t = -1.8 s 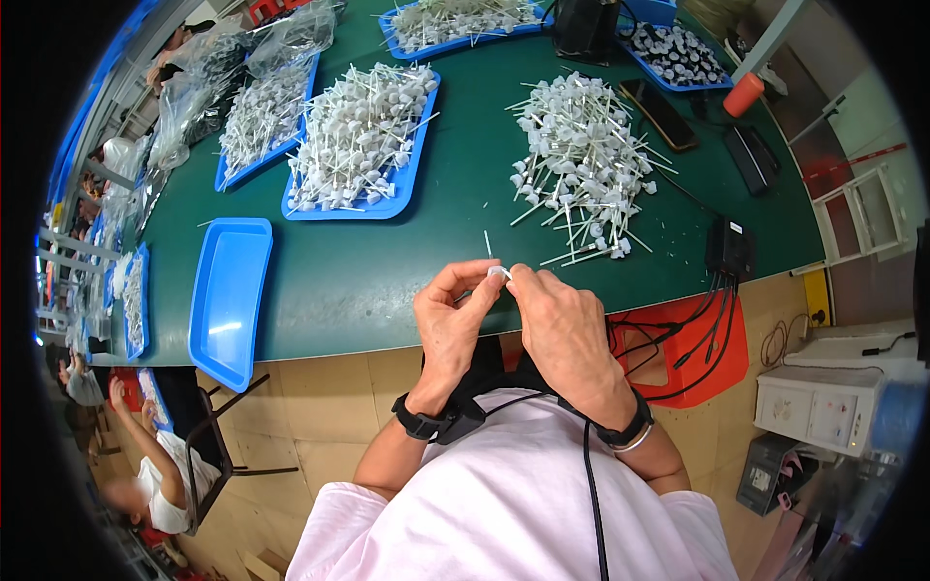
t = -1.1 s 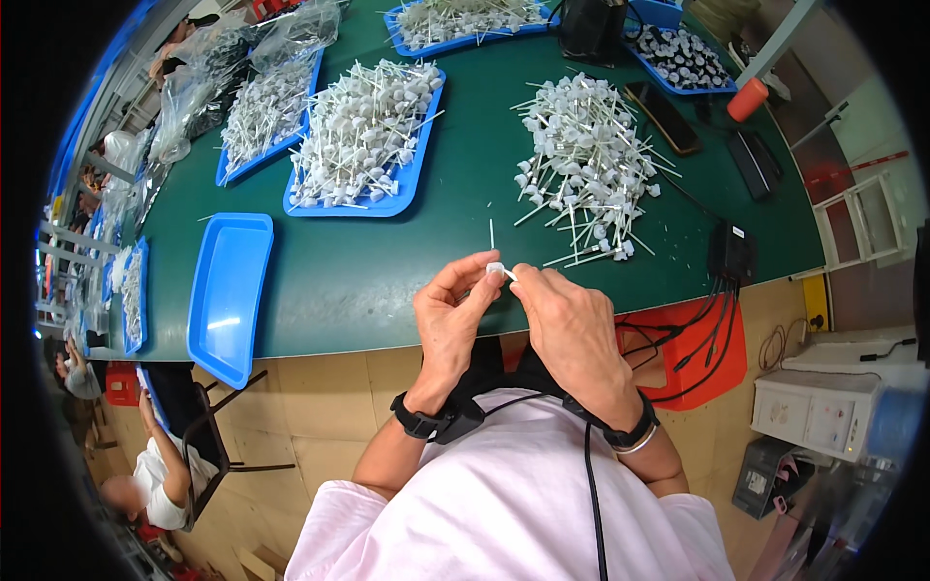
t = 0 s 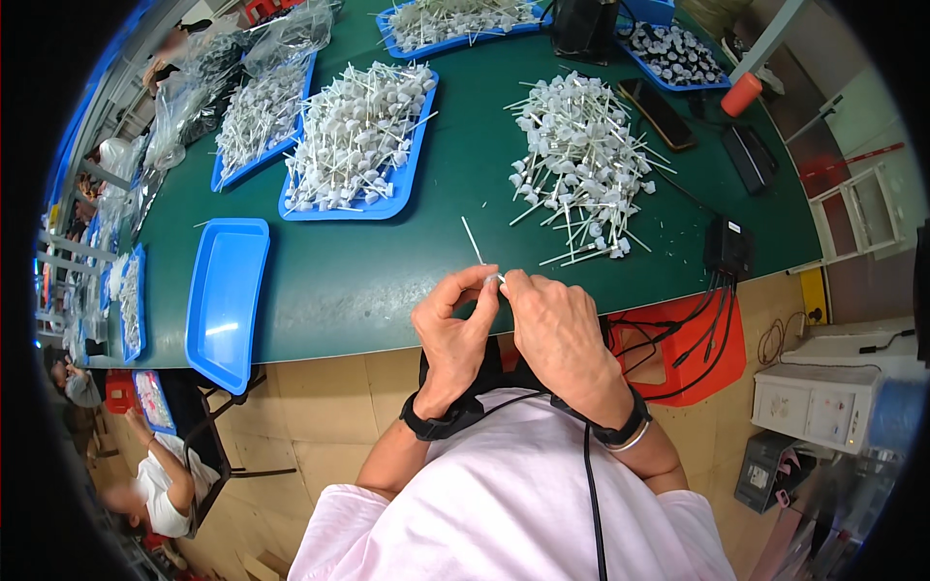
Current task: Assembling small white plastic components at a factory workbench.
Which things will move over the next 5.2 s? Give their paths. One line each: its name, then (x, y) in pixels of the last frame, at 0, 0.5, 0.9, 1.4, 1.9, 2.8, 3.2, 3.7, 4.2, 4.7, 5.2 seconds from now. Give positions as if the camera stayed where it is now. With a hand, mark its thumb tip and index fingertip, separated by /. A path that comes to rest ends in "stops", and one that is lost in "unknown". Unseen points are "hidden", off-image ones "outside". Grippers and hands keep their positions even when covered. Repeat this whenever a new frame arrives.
white-tipped tweezers: (503, 280) (519, 269) (502, 268) (499, 265) (497, 277) (518, 276) (538, 280) (603, 291) (620, 296) (556, 284) (505, 277)
white plastic pump with tube: (481, 263) (483, 254) (481, 254) (479, 253) (473, 255) (476, 250) (415, 215) hidden hidden hidden hidden
white plastic pump with tube: hidden hidden hidden hidden hidden hidden hidden hidden (529, 196) (501, 244) (485, 266)
left hand: (490, 286)/(487, 267) (484, 270)/(482, 251) (488, 272)/(483, 254) (489, 271)/(482, 254) (482, 281)/(481, 263) (473, 260)/(476, 246) (410, 226)/(414, 215) (354, 131)/(344, 109) (513, 191)/(529, 185) (494, 247)/(491, 238) (482, 278)/(481, 259)
right hand: (515, 298)/(520, 291) (518, 280)/(523, 267) (512, 283)/(511, 260) (515, 286)/(511, 256) (523, 300)/(520, 282) (524, 289)/(534, 282) (545, 294)/(544, 278) (607, 304)/(607, 284) (614, 306)/(618, 287) (557, 296)/(557, 276) (511, 289)/(512, 274)

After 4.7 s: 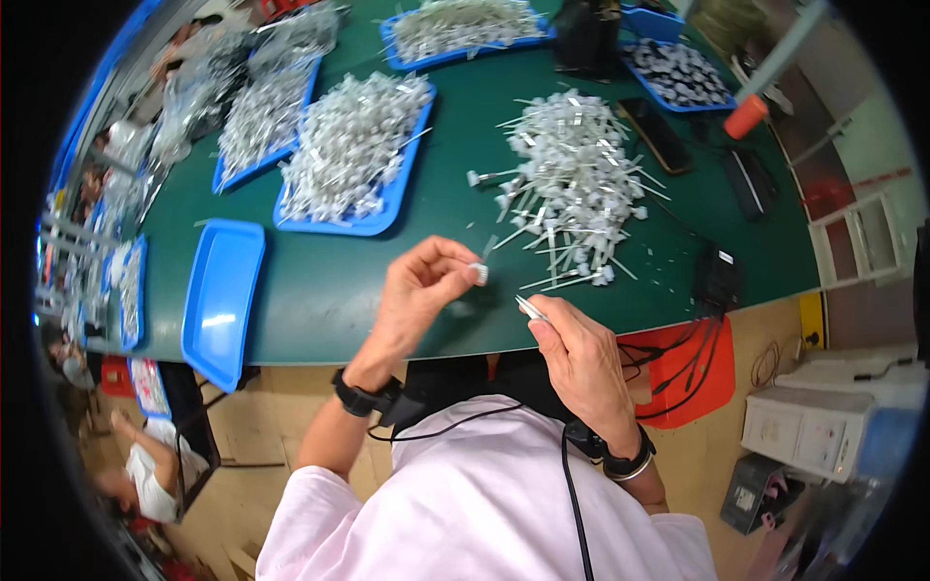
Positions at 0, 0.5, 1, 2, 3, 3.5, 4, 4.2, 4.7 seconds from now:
white-tipped tweezers: (532, 311) (483, 300) (476, 299) (478, 299) (479, 308) (478, 304) (479, 303) (478, 307) (485, 303)
white plastic pump with tube: (481, 267) (466, 287) (464, 288) (464, 288) (465, 285) stops
left hand: (474, 270)/(472, 260) (462, 298)/(463, 279) (467, 303)/(464, 286) (469, 305)/(464, 288) (467, 308)/(464, 292) (468, 306)/(465, 287) (468, 306)/(465, 288) (465, 306)/(463, 290) (466, 294)/(466, 287)
right hand: (532, 323)/(534, 302) (488, 312)/(490, 297) (484, 311)/(484, 294) (487, 313)/(488, 294) (481, 310)/(483, 325) (484, 312)/(491, 308) (484, 312)/(493, 310) (483, 311)/(490, 311) (490, 314)/(499, 309)

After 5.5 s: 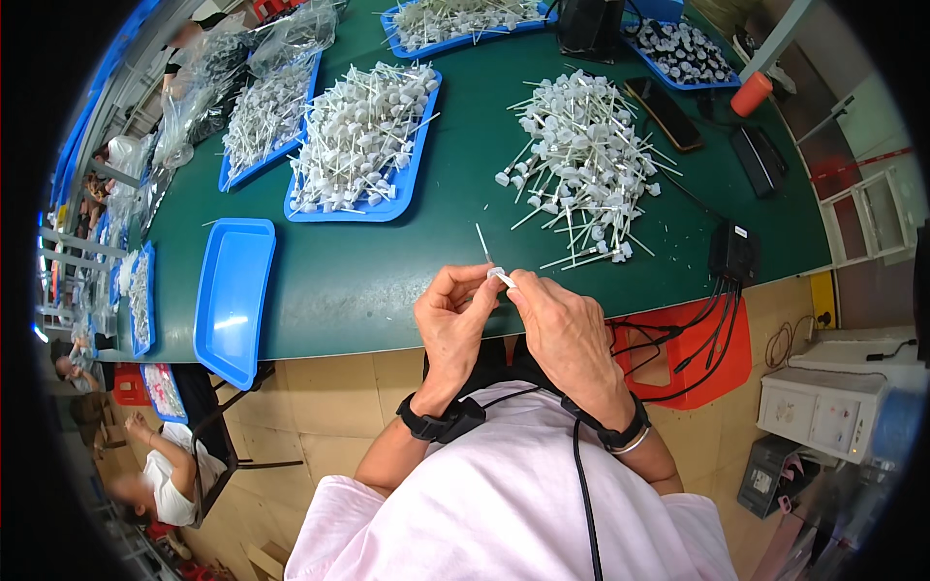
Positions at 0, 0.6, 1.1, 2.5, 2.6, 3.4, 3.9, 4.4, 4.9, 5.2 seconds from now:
right hand: (514, 294)/(523, 289) (517, 293)/(522, 286) (513, 294)/(521, 284) (514, 295)/(519, 285) (515, 295)/(520, 285) (518, 291)/(524, 286) (519, 285)/(526, 292) (521, 278)/(514, 312) (518, 283)/(509, 295) (512, 284)/(510, 286)

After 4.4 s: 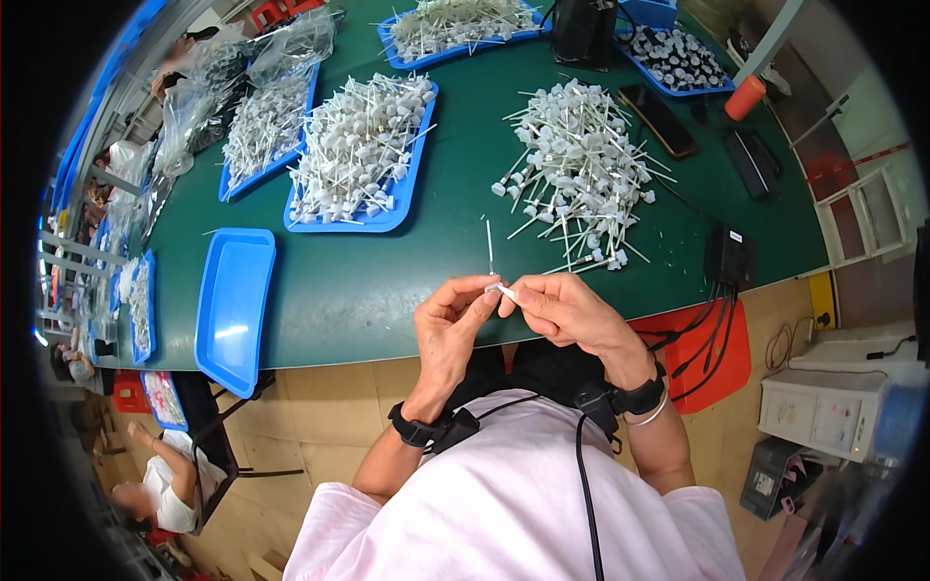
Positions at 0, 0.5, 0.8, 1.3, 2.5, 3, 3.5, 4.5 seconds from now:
white-tipped tweezers: (509, 293) (507, 290) (502, 288) (515, 291) (530, 295) (579, 294) (514, 291) (498, 295)
white plastic pump with tube: (503, 184) (503, 184) (503, 184) (503, 184) (503, 184) (500, 187) (491, 278) (488, 284)
left hand: (493, 295)/(493, 276) (491, 291)/(491, 274) (489, 288)/(489, 274) (486, 279)/(488, 270) (373, 193)/(384, 175) (488, 201)/(502, 185) (491, 287)/(494, 266) (492, 304)/(490, 281)
right hand: (517, 286)/(510, 320) (515, 291)/(506, 303) (508, 292)/(506, 294) (521, 299)/(519, 292) (534, 303)/(535, 290) (578, 302)/(579, 289) (519, 304)/(516, 280) (506, 307)/(507, 290)

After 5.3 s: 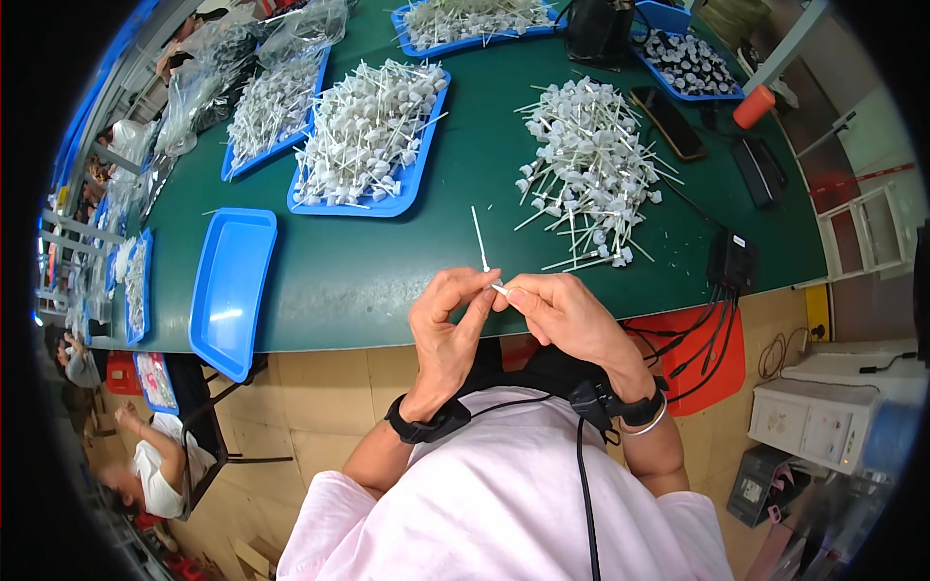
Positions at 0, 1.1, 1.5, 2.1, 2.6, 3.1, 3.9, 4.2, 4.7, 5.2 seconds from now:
white-tipped tweezers: (503, 290) (510, 279) (508, 279) (510, 278) (516, 279) (518, 279) (521, 284) stops
white plastic pump with tube: (485, 266) (498, 269) (498, 269) (497, 271) (501, 270) stops
right hand: (508, 294)/(506, 311) (511, 293)/(519, 275) (511, 294)/(520, 276) (513, 290)/(523, 275) (523, 288)/(524, 278) (525, 285)/(527, 283) (525, 287)/(520, 297) (526, 288)/(517, 302) (527, 288)/(526, 298) (525, 288)/(521, 287)

